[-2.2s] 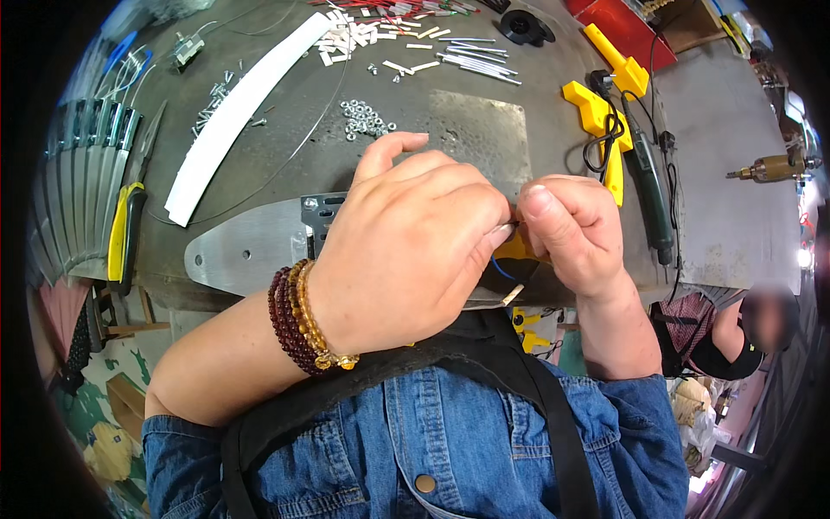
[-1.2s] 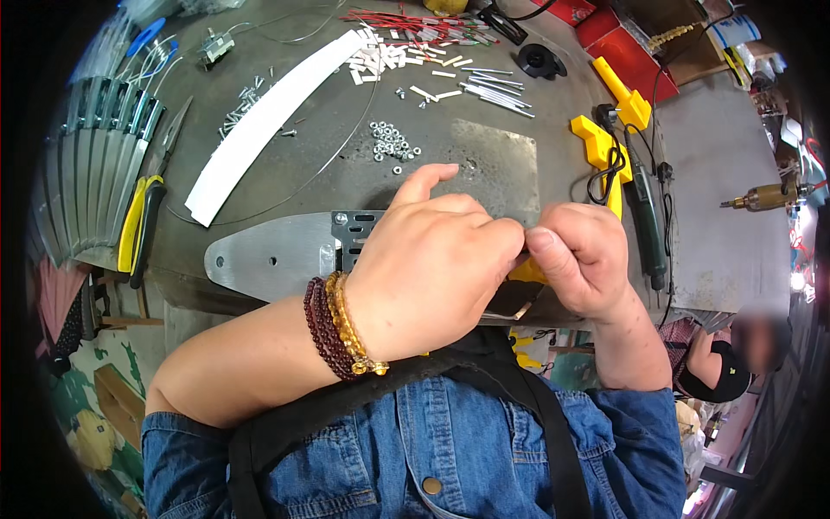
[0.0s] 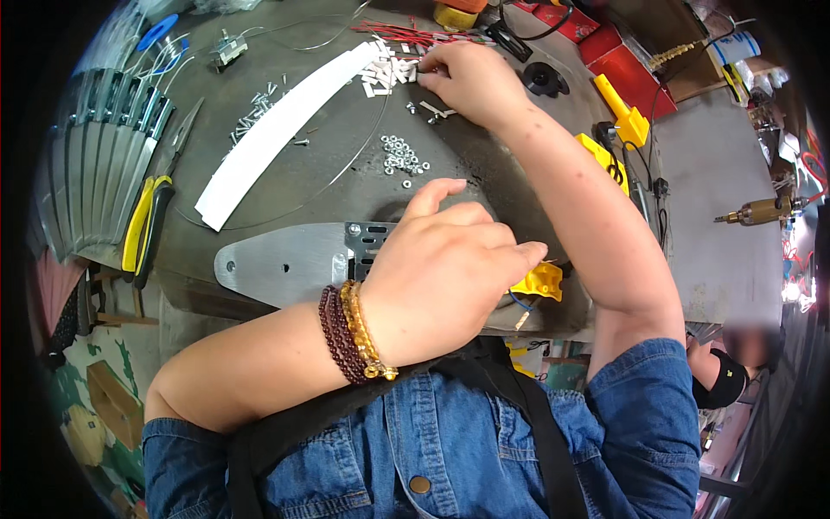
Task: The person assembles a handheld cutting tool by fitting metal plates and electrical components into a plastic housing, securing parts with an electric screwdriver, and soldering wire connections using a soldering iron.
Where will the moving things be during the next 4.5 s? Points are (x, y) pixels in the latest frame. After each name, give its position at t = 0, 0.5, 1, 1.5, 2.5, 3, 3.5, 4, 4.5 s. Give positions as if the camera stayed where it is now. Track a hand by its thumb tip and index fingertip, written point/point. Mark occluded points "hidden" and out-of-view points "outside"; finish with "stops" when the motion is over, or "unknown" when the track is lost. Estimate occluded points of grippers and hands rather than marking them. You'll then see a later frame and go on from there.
black and yellow soldering iron: hidden hidden hidden hidden hidden hidden outside (561, 72) (583, 169)
length of solder wire: (353, 161) (353, 161) (353, 161) (353, 161) (353, 161) (353, 161) (353, 161) (189, 125) (400, 108)
small translucent wire cap: hidden (550, 223) (554, 247) (532, 245) (486, 243) stops
left hand: (491, 275)/(532, 252) (497, 265)/(505, 260) (493, 265)/(507, 254) (489, 274)/(517, 227) (435, 268)/(484, 160) (289, 301)/(315, 174) (161, 208)/(166, 193) (181, 159)/(188, 148) (462, 225)/(454, 190)
right hand: (425, 77)/(429, 71) (553, 222)/(545, 206) (559, 259)/(556, 240) (524, 273)/(521, 253) (594, 255)/(591, 242) (583, 272)/(578, 254) (594, 92)/(597, 74) (607, 0)/outside (669, 139)/(641, 122)

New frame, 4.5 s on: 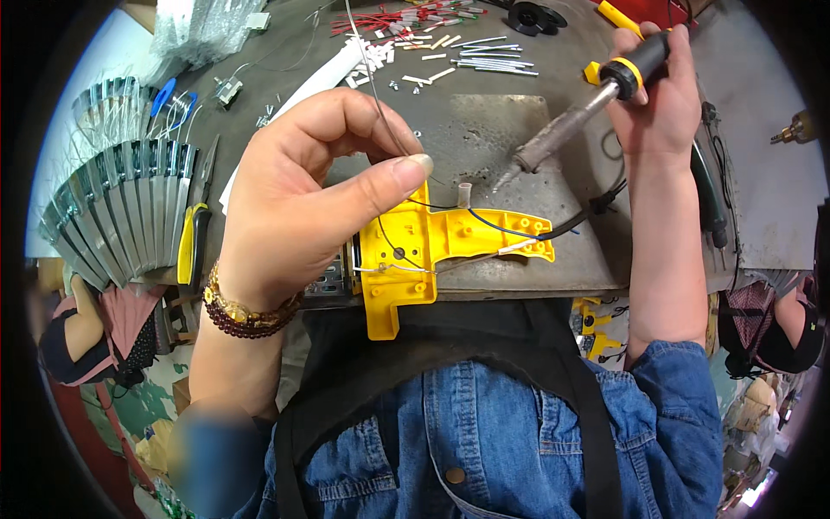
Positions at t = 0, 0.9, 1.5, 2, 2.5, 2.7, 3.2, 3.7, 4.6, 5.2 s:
black and yellow soldering iron: (599, 99) (568, 94) (590, 111) (556, 156) (549, 158) (552, 156) (566, 148) (551, 98) (554, 91) (547, 88)
length of solder wire: (372, 88) (363, 94) (336, 142) (321, 175) (328, 171) (319, 170) (285, 173) (287, 134) (316, 109) (302, 93)
left hand: (420, 178)/(400, 145) (429, 188)/(416, 165) (334, 245)/(306, 211) (391, 287)/(393, 275) (398, 291)/(402, 279) (394, 286)/(401, 275) (305, 235)/(313, 230) (299, 186)/(304, 187) (299, 164)/(303, 164) (286, 150)/(293, 138)
right hand: (680, 39)/(642, 28) (673, 35)/(637, 32) (685, 44)/(647, 33) (674, 57)/(598, 35) (671, 59)/(592, 34) (674, 60)/(595, 34) (688, 63)/(611, 31) (702, 65)/(634, 27) (708, 71)/(638, 28) (707, 72)/(634, 26)

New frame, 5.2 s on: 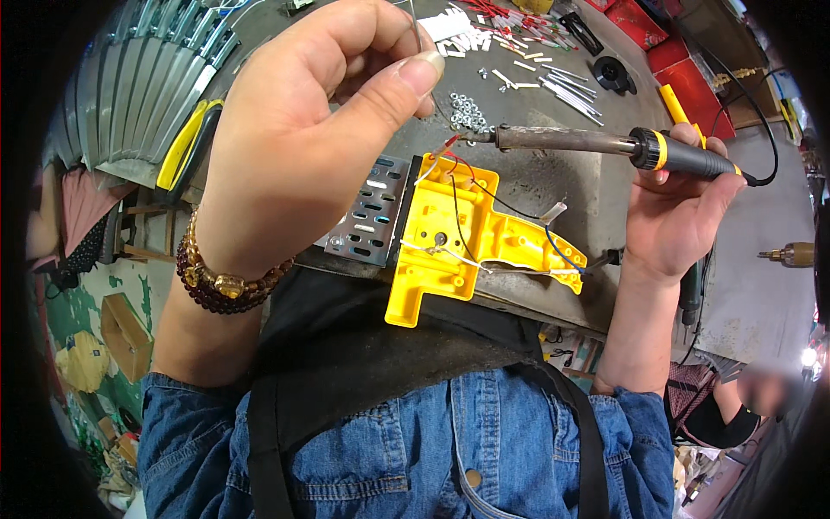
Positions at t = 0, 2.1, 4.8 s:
black and yellow soldering iron: (622, 145) hidden outside
length of solder wire: (418, 32) (382, 74) (382, 74)
left hand: (412, 78)/(416, 70) (95, 167)/(100, 153) unknown
right hand: (750, 196)/(716, 137) (576, 311)/(585, 265) unknown

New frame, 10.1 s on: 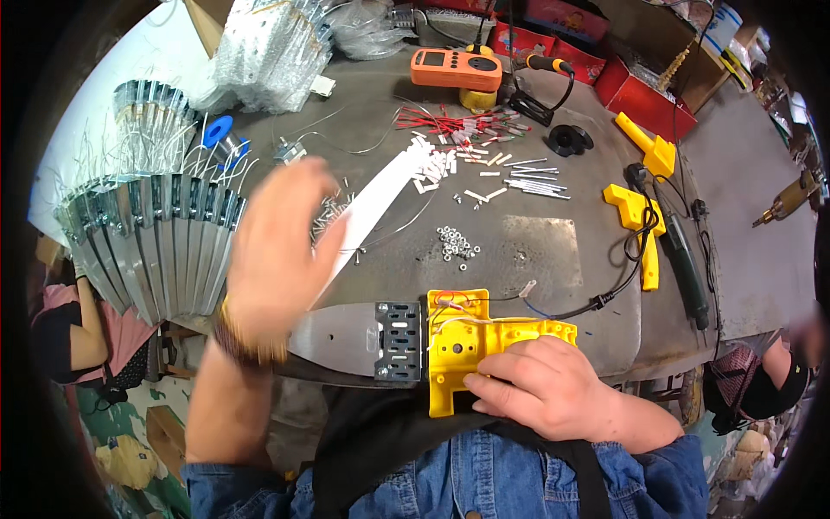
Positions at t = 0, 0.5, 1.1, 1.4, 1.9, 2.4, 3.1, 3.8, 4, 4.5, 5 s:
small white and metal switch with wire leads: (290, 153) (338, 142) hidden hidden hidden hidden hidden hidden hidden hidden hidden
left hand: (336, 230)/(324, 203) (334, 185)/(318, 119) (421, 465)/(429, 458) (419, 447)/(427, 433) (414, 431)/(425, 418) (368, 393)/(366, 330) (390, 389)/(378, 311) (394, 388)/(376, 314) unknown
right hand: (486, 408)/(472, 380) (518, 406)/(494, 342) (528, 460)/(518, 443) (508, 453)/(494, 429) (509, 442)/(478, 422) (586, 391)/(545, 366) (570, 381)/(528, 349) (565, 388)/(521, 354) (564, 390)/(520, 359) (529, 386)/(493, 347) (511, 378)/(496, 349)

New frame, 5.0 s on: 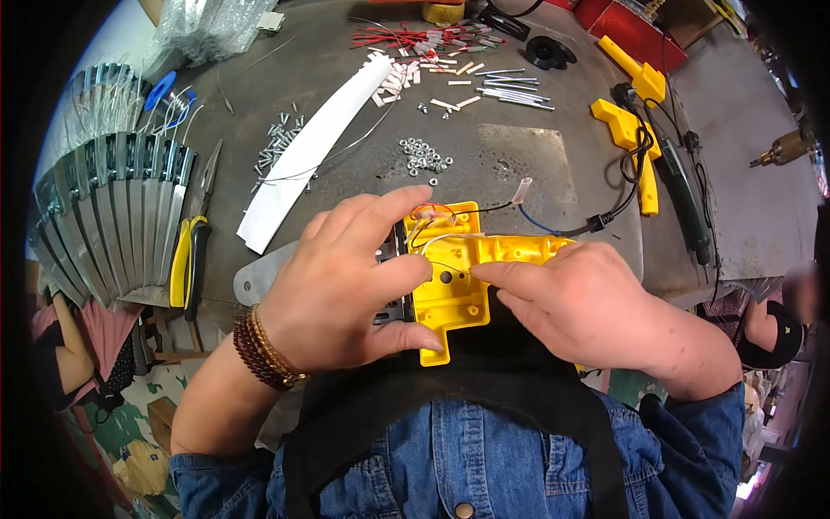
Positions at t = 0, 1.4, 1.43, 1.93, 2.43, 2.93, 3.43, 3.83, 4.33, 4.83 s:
yellow tool housing with metal blade: (418, 270) (424, 253) (426, 251) (419, 251) (417, 252) (415, 252) (447, 261) stops
length of solder wire: (324, 162) (324, 162) (324, 162) (324, 162) (324, 162) (324, 162) (324, 162) (324, 162) (308, 154) (283, 141)
small white and metal switch with wire leads: hidden (457, 263) (459, 261) (439, 260) (444, 241) (442, 242) (481, 247) (483, 251) stops
left hand: (432, 345)/(408, 277) (418, 299)/(418, 246) (421, 299)/(421, 244) (420, 299)/(428, 230) (413, 289)/(426, 212) (407, 287)/(416, 216) (455, 318)/(449, 244) (443, 302)/(442, 221) (251, 125)/(252, 120) (375, 221)/(349, 210)
right hand: (509, 313)/(490, 278) (502, 272)/(457, 247) (503, 270)/(458, 243) (468, 282)/(456, 257) (462, 268)/(455, 242) (463, 260)/(460, 249) (504, 288)/(496, 273) (503, 284)/(485, 263) (606, 21)/(610, 3) (654, 2)/outside

